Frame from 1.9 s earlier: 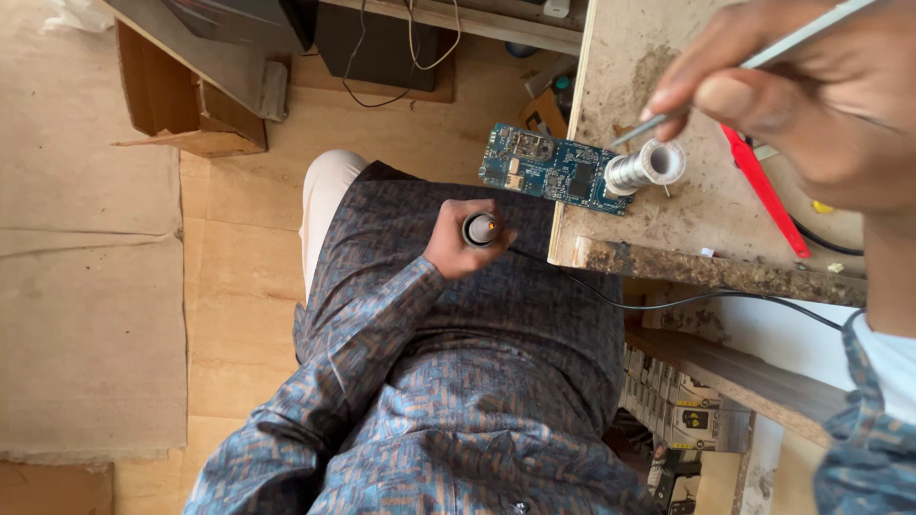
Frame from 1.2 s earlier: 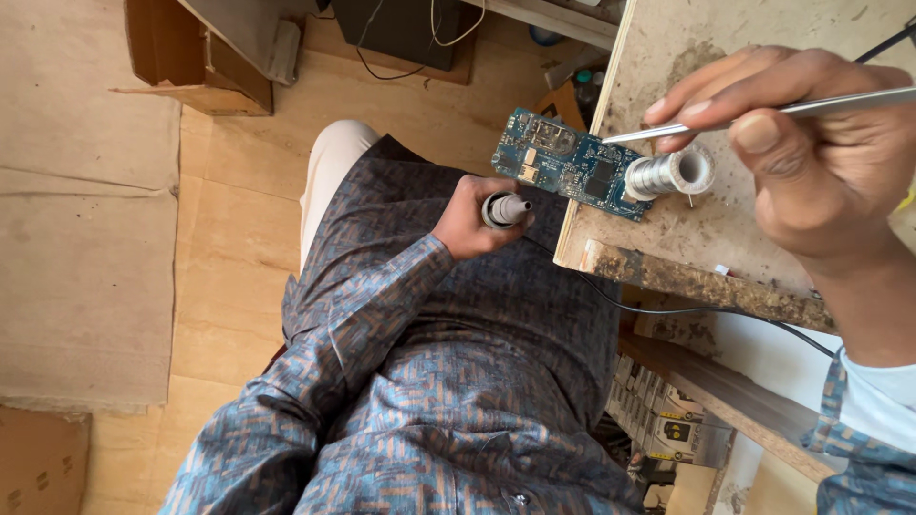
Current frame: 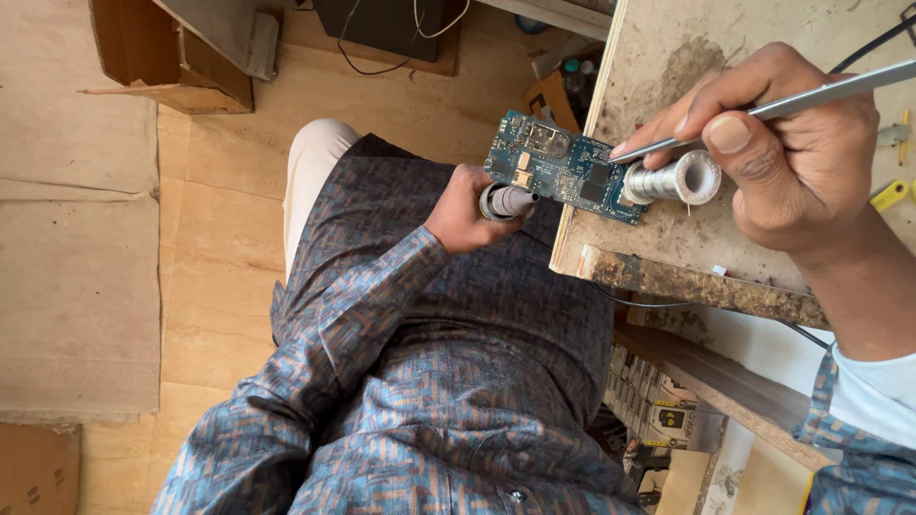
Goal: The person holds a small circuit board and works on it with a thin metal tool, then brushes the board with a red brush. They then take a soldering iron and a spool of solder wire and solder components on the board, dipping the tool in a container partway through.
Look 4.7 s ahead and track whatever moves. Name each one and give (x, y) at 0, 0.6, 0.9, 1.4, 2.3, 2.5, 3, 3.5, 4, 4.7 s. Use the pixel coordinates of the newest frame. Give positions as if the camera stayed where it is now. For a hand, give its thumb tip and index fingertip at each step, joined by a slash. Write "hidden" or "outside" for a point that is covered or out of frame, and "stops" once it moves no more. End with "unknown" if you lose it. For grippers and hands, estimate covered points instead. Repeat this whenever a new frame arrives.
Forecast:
metal tweezers: (763, 113) (741, 120) (738, 123) (719, 131) (717, 134) (717, 136) (723, 137) (725, 140) (738, 118) (734, 125)
hot air gun with metal nozzle: (502, 202) (509, 199) (515, 199) (518, 202) (521, 202) (523, 199) (521, 202) stops
left hand: (526, 216)/(522, 203) (529, 214)/(528, 198) (532, 218)/(536, 195) stops
right hand: (720, 140)/(695, 124) (703, 147)/(691, 123) (698, 149)/(692, 124) (699, 157)/(693, 130) (688, 148)/(686, 128) (685, 152)/(682, 131) (681, 161)/(670, 142) (683, 163)/(661, 150) (708, 137)/(688, 131) (705, 145)/(675, 137)

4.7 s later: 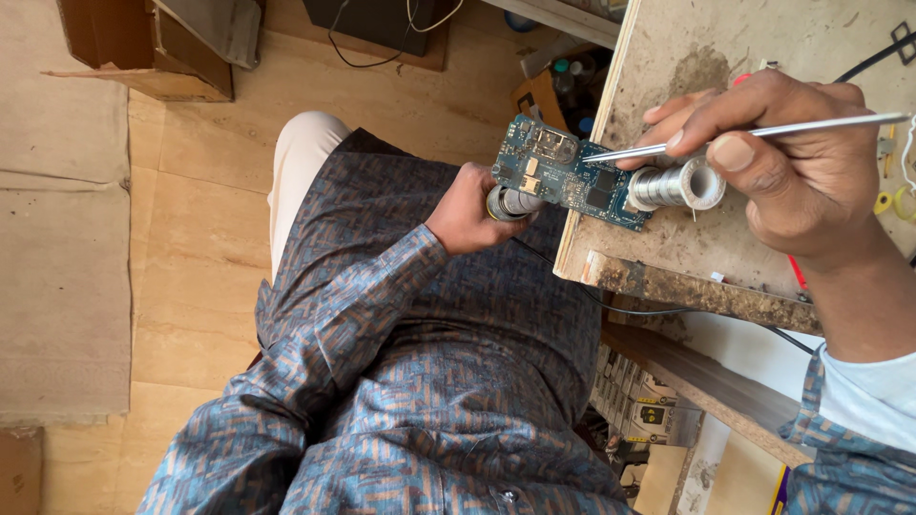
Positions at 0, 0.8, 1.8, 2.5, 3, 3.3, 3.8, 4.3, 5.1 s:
right hand: (718, 156)/(683, 146) (716, 157)/(681, 141) (713, 157)/(684, 142) (705, 154)/(685, 141) (706, 156)/(682, 143) (704, 155)/(684, 142) stops

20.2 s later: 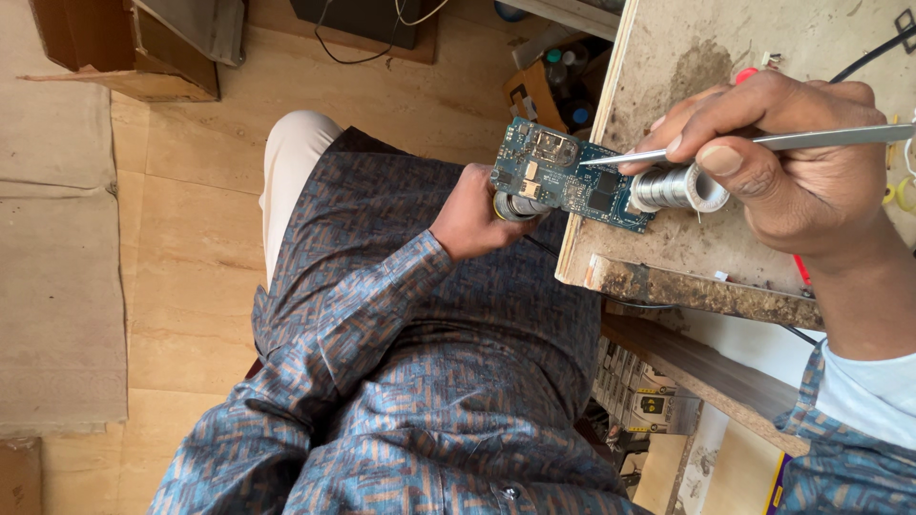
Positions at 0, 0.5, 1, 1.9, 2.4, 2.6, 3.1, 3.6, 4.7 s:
metal tweezers: (749, 145) (748, 143) (749, 144) (748, 145) (749, 146) (749, 145) (748, 146) (747, 148) (755, 173)
right hand: (706, 162)/(683, 146) (708, 158)/(685, 144) (709, 161)/(683, 145) (706, 165)/(682, 148) (707, 165)/(680, 148) (708, 165)/(681, 148) (708, 164)/(681, 148) (707, 165)/(681, 149) (771, 204)/(721, 184)

